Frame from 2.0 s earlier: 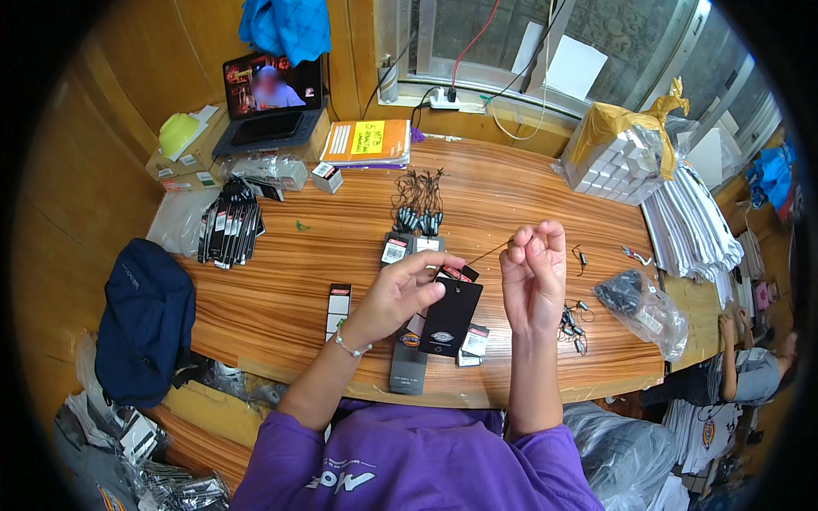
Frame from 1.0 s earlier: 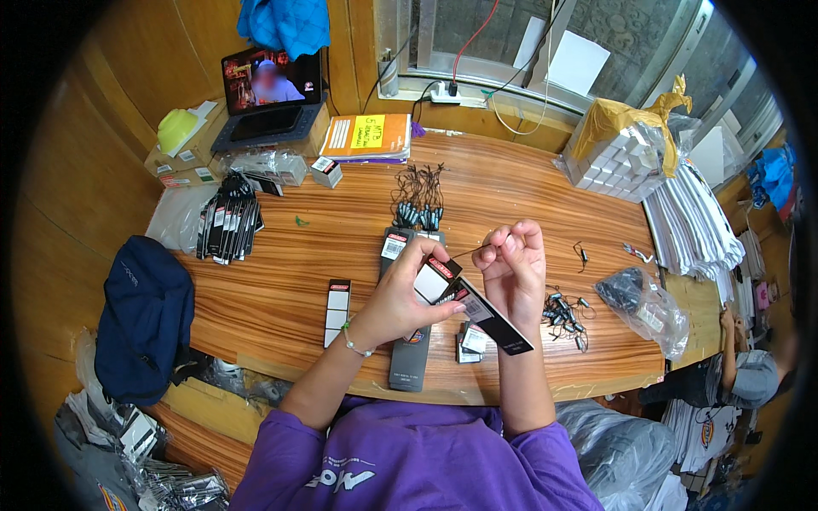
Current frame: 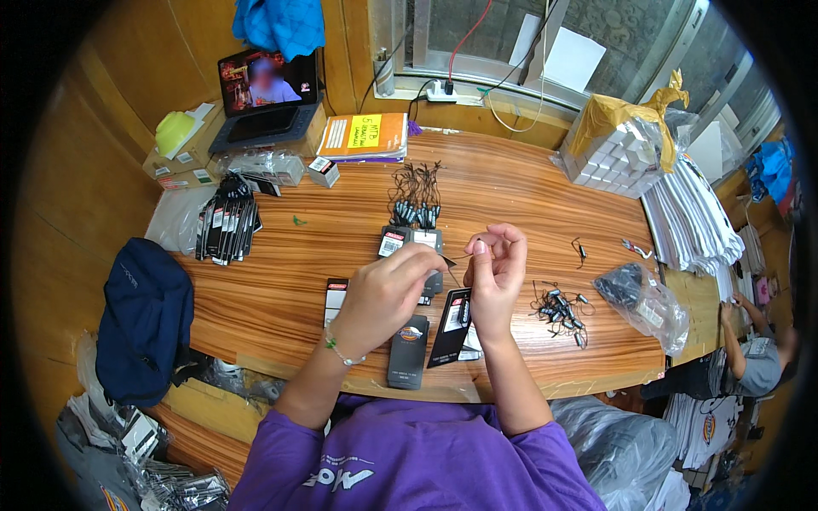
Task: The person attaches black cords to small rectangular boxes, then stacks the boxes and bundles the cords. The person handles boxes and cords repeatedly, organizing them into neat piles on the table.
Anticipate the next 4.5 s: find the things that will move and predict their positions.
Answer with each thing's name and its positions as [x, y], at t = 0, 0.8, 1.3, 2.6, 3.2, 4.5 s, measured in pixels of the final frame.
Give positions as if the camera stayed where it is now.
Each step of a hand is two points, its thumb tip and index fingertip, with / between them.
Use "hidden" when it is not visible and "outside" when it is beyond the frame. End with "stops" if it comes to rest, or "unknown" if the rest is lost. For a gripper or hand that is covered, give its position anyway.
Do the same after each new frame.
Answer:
black hang tag with labels: [451, 327] [467, 288] [450, 279] [434, 296] [442, 294] [436, 306]
black cord with fastener: [460, 259] [490, 255] [477, 268] [445, 274] [448, 272] [455, 282]
left hand: [429, 278]/[441, 265] [470, 314]/[458, 295] [430, 270]/[432, 258] [433, 267]/[438, 262] [436, 267]/[440, 259] [447, 274]/[450, 270]
right hand: [479, 243]/[488, 229] [507, 233]/[520, 221] [492, 249]/[501, 236] [451, 279]/[461, 265] [455, 278]/[465, 267] [461, 283]/[456, 289]

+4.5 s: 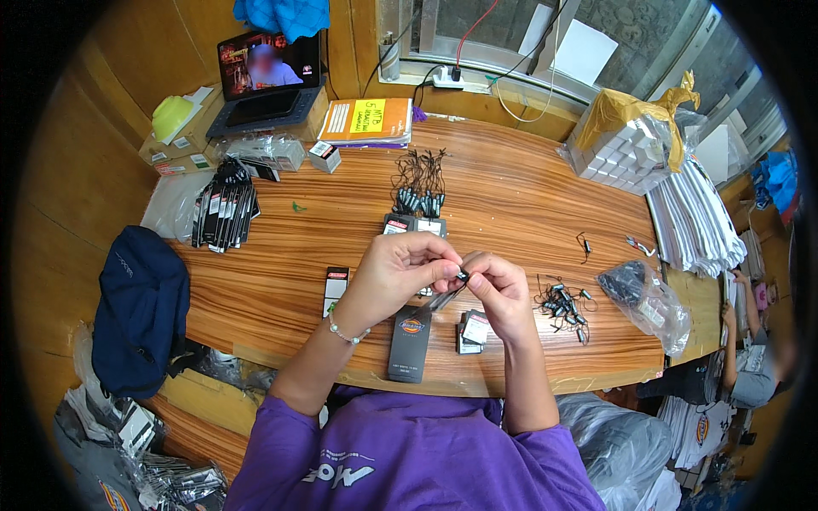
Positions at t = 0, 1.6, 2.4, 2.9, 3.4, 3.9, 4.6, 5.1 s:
black hang tag with labels: [442, 299] [407, 246] [396, 237] [395, 246] [399, 247] hidden hidden hidden
black cord with fastener: [463, 275] [423, 180] [414, 172] hidden hidden hidden hidden hidden
stack of black corded tags: [396, 225] [396, 225] [396, 225] [396, 225] [395, 255] [394, 256] [395, 251] [398, 248]
stack of black corded tags: [431, 227] [431, 227] [431, 227] [431, 227] [420, 258] [417, 271] [423, 269] [429, 268]
left hand: [454, 267]/[458, 262] [401, 243]/[384, 204] [405, 265]/[398, 222] [386, 261]/[359, 217] [406, 243]/[389, 225] [409, 243]/[399, 228] [407, 235]/[401, 220] [412, 231]/[398, 206]
right hand: [469, 276]/[462, 283] [432, 121]/[428, 136] [418, 137]/[411, 146] [449, 147]/[447, 151] [441, 241]/[448, 231] [431, 238]/[434, 230] [435, 237]/[437, 212] [438, 235]/[441, 213]

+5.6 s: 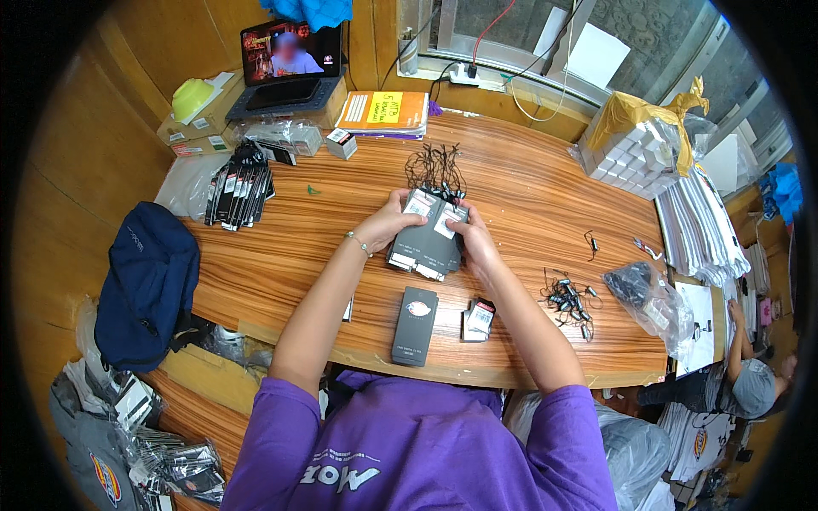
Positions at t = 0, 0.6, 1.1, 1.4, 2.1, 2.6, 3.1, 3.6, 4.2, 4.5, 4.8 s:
stack of black corded tags: [412, 234] [415, 234] [416, 227] [416, 225] [400, 204] [404, 222] [400, 235] [437, 212] [454, 229] [446, 228] hidden
stack of black corded tags: [444, 239] [447, 238] [453, 230] [461, 226] [505, 203] [482, 210] [498, 220] [528, 156] [473, 199] [470, 214] [461, 221]
left hand: [426, 219]/[415, 195] [427, 220]/[414, 190] [428, 210]/[431, 203] [425, 207]/[431, 202] [423, 187]/[414, 174] [432, 232]/[432, 202] [434, 229]/[434, 196] [452, 176]/[457, 186] [462, 183]/[444, 189] [436, 183]/[453, 186] [428, 183]/[469, 181]
right hand: [448, 221]/[454, 201] [447, 221]/[453, 198] [454, 215]/[460, 193] [463, 209]/[469, 188] [506, 182]/[505, 167] [488, 221]/[485, 181] [490, 211]/[488, 174] [516, 138]/[517, 149] [469, 179]/[464, 160] [464, 192]/[462, 174] [460, 196]/[463, 181]

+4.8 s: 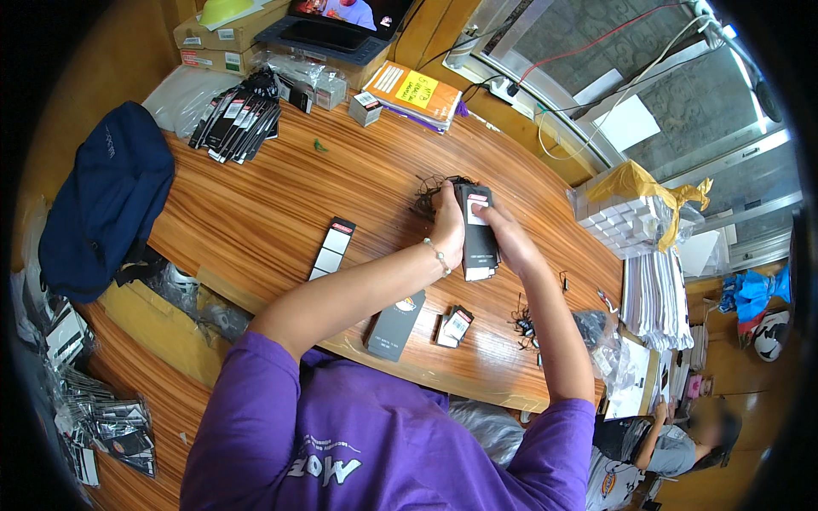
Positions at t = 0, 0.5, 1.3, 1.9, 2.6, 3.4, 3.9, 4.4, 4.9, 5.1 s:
stack of black corded tags: [477, 231] [484, 220] [496, 234] [475, 225] [477, 228] [478, 229] [484, 233] [484, 231] [478, 224] [474, 225]
left hand: [447, 181]/[484, 193] [458, 162]/[488, 180] [441, 161]/[436, 159] [450, 186]/[442, 163] [487, 226]/[487, 202] [470, 251]/[491, 202] [472, 250]/[490, 203] [469, 248]/[490, 203] [471, 246]/[483, 197] [463, 248]/[483, 194]
right hand: [479, 206]/[477, 190] [483, 193]/[478, 186] [485, 225]/[481, 195] [464, 246]/[485, 197] [468, 245]/[489, 207] [470, 251]/[494, 216] [489, 260]/[525, 233] [482, 256]/[513, 227] [470, 242]/[493, 207] [467, 241]/[486, 208]

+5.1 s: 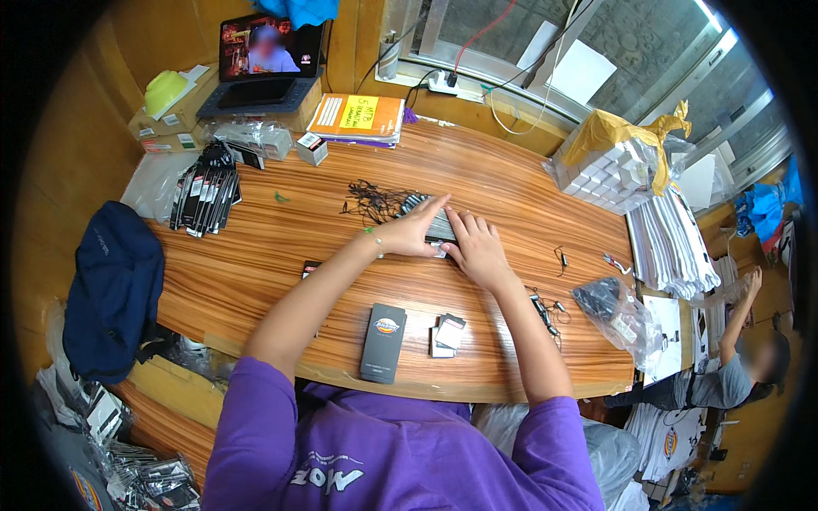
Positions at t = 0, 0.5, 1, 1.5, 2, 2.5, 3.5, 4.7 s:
stack of black corded tags: [446, 229] [438, 230] [438, 223] [442, 223] [436, 215] [444, 218] [500, 212] [503, 244]
left hand: [441, 255]/[447, 195] [431, 251]/[443, 202] [428, 253]/[431, 194] [435, 246]/[440, 194] [430, 236]/[430, 198] [422, 214]/[405, 169] [461, 247]/[469, 201] [425, 221]/[416, 247]
right hand: [443, 247]/[453, 209] [444, 250]/[455, 208] [441, 247]/[452, 204] [440, 243]/[447, 200] [432, 240]/[438, 187] [433, 235]/[441, 193] [491, 243]/[462, 207] [484, 225]/[488, 237]

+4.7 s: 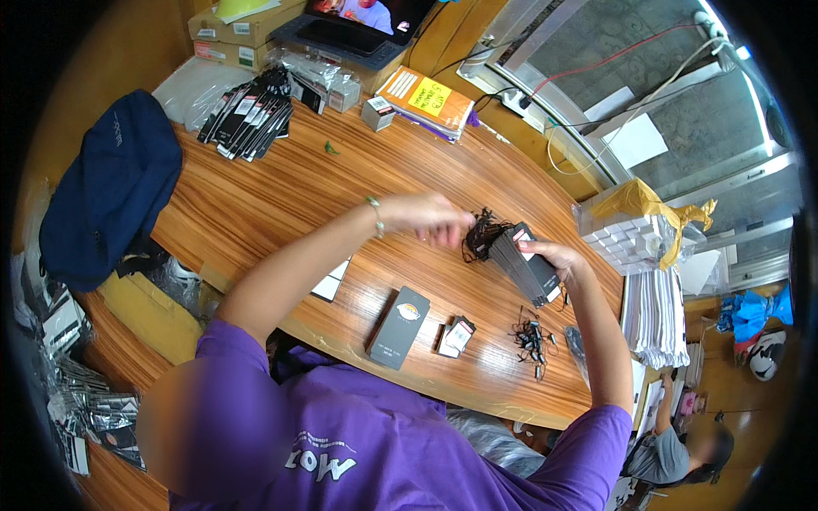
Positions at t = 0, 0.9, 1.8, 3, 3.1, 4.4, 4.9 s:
stack of black corded tags: [527, 264] [463, 247] [387, 204] [389, 189] [387, 189] [399, 180] [405, 178]
left hand: [472, 221]/[450, 242] [441, 124]/[447, 139] [433, 98]/[434, 113] [449, 110]/[447, 122] [449, 110]/[447, 122] [394, 199]/[396, 177] [399, 198]/[402, 176]
right hand: [519, 242]/[512, 253] [458, 228]/[449, 222] [373, 183]/[401, 180] [391, 166]/[411, 173] [390, 166]/[411, 173] [390, 161]/[418, 166] [440, 160]/[445, 169]

